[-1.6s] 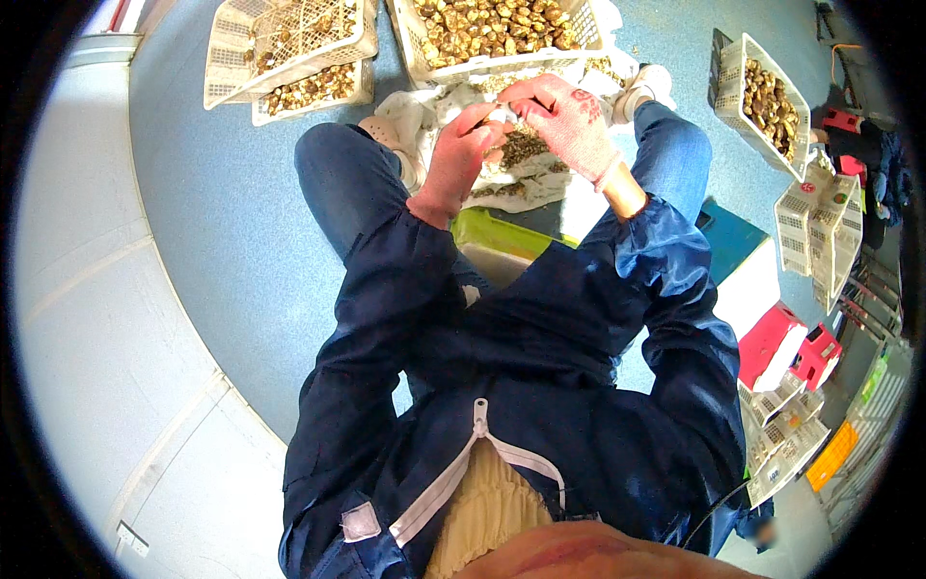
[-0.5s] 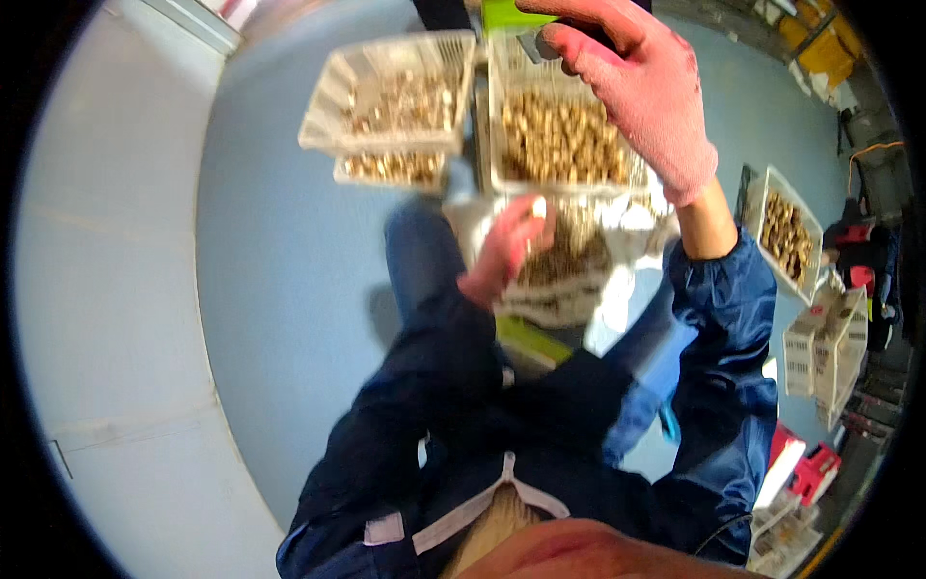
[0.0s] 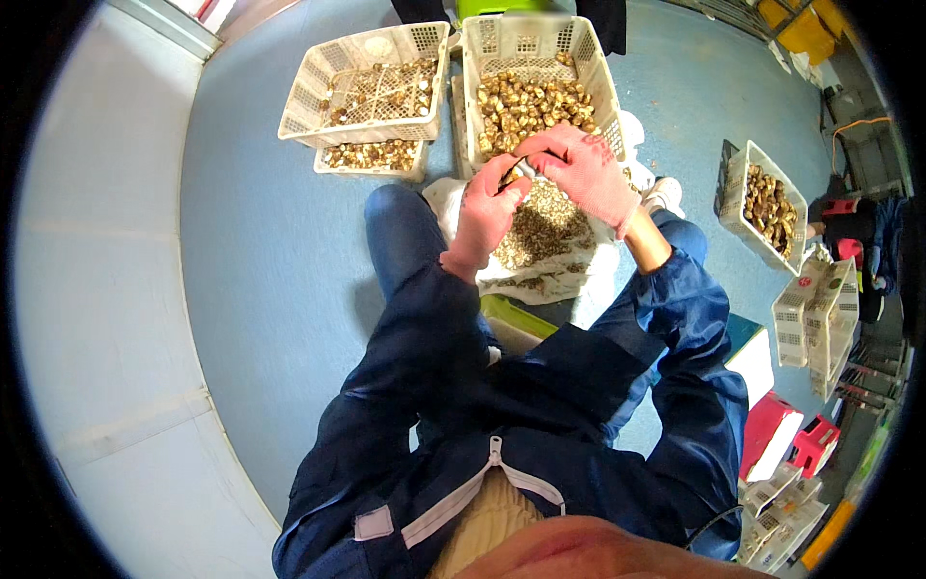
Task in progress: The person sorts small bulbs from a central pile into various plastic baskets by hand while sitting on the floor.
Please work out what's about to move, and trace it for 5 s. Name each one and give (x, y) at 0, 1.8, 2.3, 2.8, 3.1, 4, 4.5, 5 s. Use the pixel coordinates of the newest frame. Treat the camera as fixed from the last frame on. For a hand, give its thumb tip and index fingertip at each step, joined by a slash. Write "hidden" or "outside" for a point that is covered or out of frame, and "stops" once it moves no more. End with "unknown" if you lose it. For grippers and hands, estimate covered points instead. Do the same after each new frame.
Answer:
small metal blade: (527, 168) (547, 215) outside hidden hidden hidden (536, 191) (545, 202)
small brown bulb: (514, 175) (534, 222) hidden hidden hidden hidden hidden hidden
left hand: (526, 182)/(525, 161) (536, 225)/(541, 221) (520, 204)/(530, 197) (507, 147)/(508, 146) (471, 136)/(465, 126) (493, 144)/(500, 133) (526, 225)/(522, 201) (517, 222)/(528, 206)
right hand: (537, 159)/(526, 150) (553, 225)/(550, 213) outside (581, 179)/(576, 165) (556, 179)/(555, 169) (580, 179)/(582, 175) (538, 190)/(533, 194) (551, 207)/(558, 200)

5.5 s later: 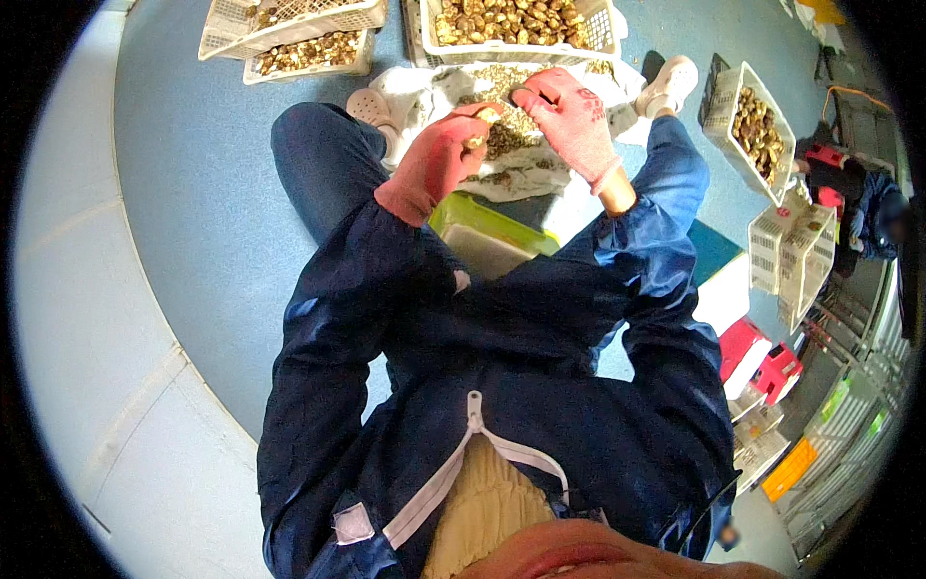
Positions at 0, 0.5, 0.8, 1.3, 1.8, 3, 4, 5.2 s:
small metal blade: (515, 98) (513, 90) (501, 105) (491, 106) (507, 95) (510, 108) (513, 109) (516, 103)
left hand: (479, 151)/(484, 139) (482, 147)/(488, 135) (493, 132)/(503, 115) (488, 135)/(484, 110) (492, 119)/(492, 96) (498, 141)/(495, 119) (495, 144)/(492, 122) (489, 131)/(487, 100)

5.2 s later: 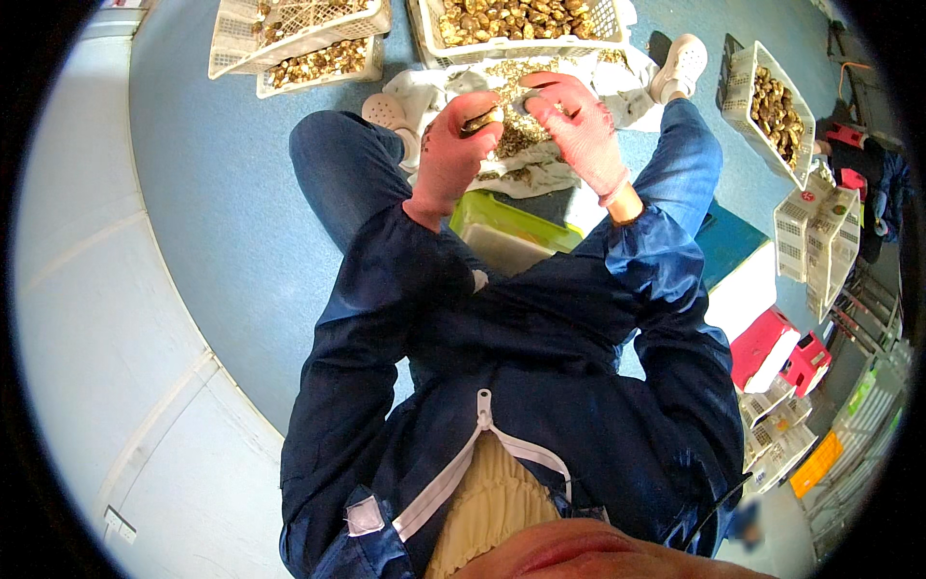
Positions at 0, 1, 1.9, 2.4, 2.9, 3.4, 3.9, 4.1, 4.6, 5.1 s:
small metal blade: (524, 101) (502, 104) (534, 120) (570, 68) (542, 116) (539, 116) (532, 115) (539, 114) (527, 117) (534, 107)
small brown bulbs: hidden hidden hidden (510, 53) (513, 125) (509, 130) stops
left hand: (499, 132)/(495, 101) (486, 130)/(485, 90) (486, 9)/outside (511, 62)/(518, 52) (505, 136)/(513, 112) (503, 140)/(516, 120) (494, 126)/(513, 110) (501, 134)/(514, 113) (511, 145)/(513, 114) (497, 127)/(501, 107)
right hand: (532, 109)/(531, 107) (519, 105)/(523, 105) (541, 124)/(544, 123) (576, 79)/(574, 80) (549, 124)/(549, 117) (552, 116)/(553, 114) (548, 116)/(551, 117) (551, 117)/(551, 114) (542, 123)/(546, 117) (539, 118)/(541, 115)

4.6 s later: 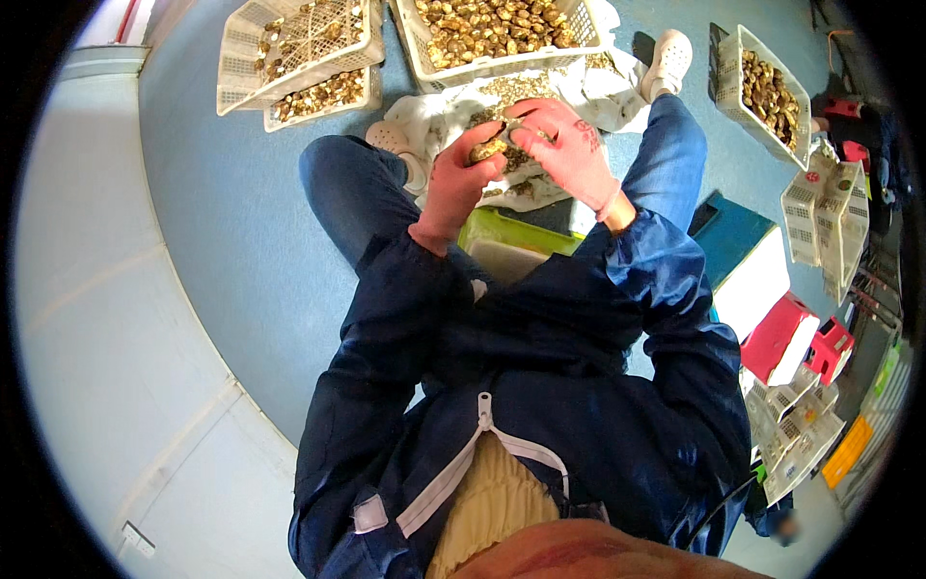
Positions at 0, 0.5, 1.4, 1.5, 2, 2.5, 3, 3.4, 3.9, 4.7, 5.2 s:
small metal blade: (509, 132) (515, 121) (497, 127) (499, 127) (507, 126) (499, 125) (519, 112) (512, 124) (505, 119) (505, 125) (499, 131)
small brown bulbs: (489, 148) (491, 144) (471, 147) (473, 145) (475, 143) (474, 144) (477, 133) (480, 144) (492, 142) (488, 137) (484, 145)
left hand: (499, 160)/(499, 130) (483, 144)/(486, 125) (483, 151)/(473, 128) (483, 151)/(473, 127) (485, 146)/(473, 125) (482, 147)/(478, 130) (483, 143)/(476, 123) (445, 120)/(489, 126) (483, 141)/(493, 139) (490, 143)/(497, 123) (499, 152)/(497, 132)
right hand: (524, 135)/(528, 130) (521, 131)/(523, 128) (507, 138)/(507, 132) (507, 137)/(508, 131) (517, 130)/(519, 128) (508, 129)/(512, 129) (530, 117)/(531, 122) (524, 130)/(525, 130) (511, 124)/(510, 119) (521, 133)/(519, 129) (512, 138)/(512, 132)

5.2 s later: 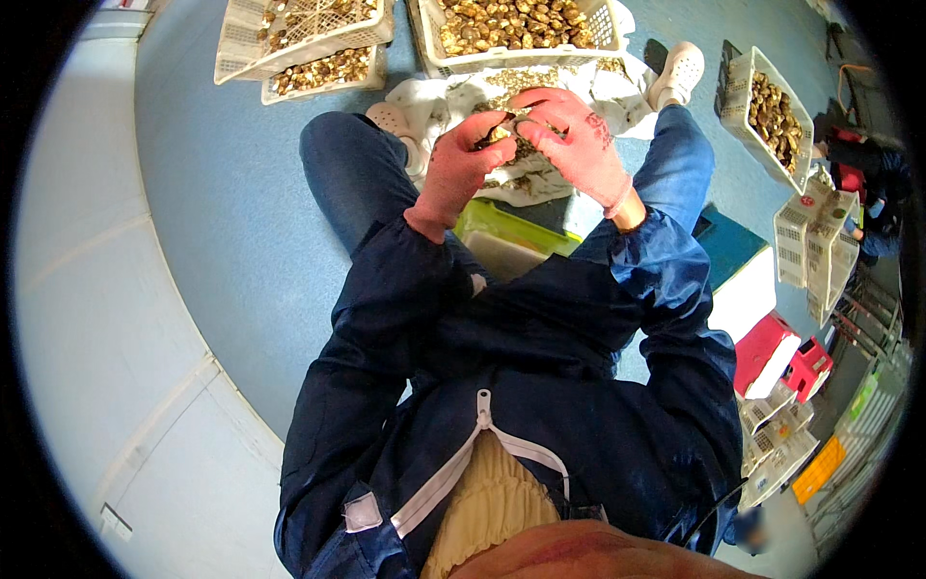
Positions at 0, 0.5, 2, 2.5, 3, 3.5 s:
small metal blade: (515, 123) (528, 113) (574, 79) (534, 122) (523, 121) (534, 113)
small brown bulbs: hidden hidden (517, 50) (508, 131) stops
left hand: (511, 145)/(510, 123) (507, 152)/(503, 122) (508, 41)/(527, 39) (499, 148)/(515, 124) (495, 150)/(505, 124) (491, 145)/(513, 126)
right hand: (529, 133)/(528, 126) (533, 118)/(535, 116) (584, 83)/(578, 87) (543, 125)/(544, 123) (533, 126)/(536, 128) (542, 118)/(545, 120)

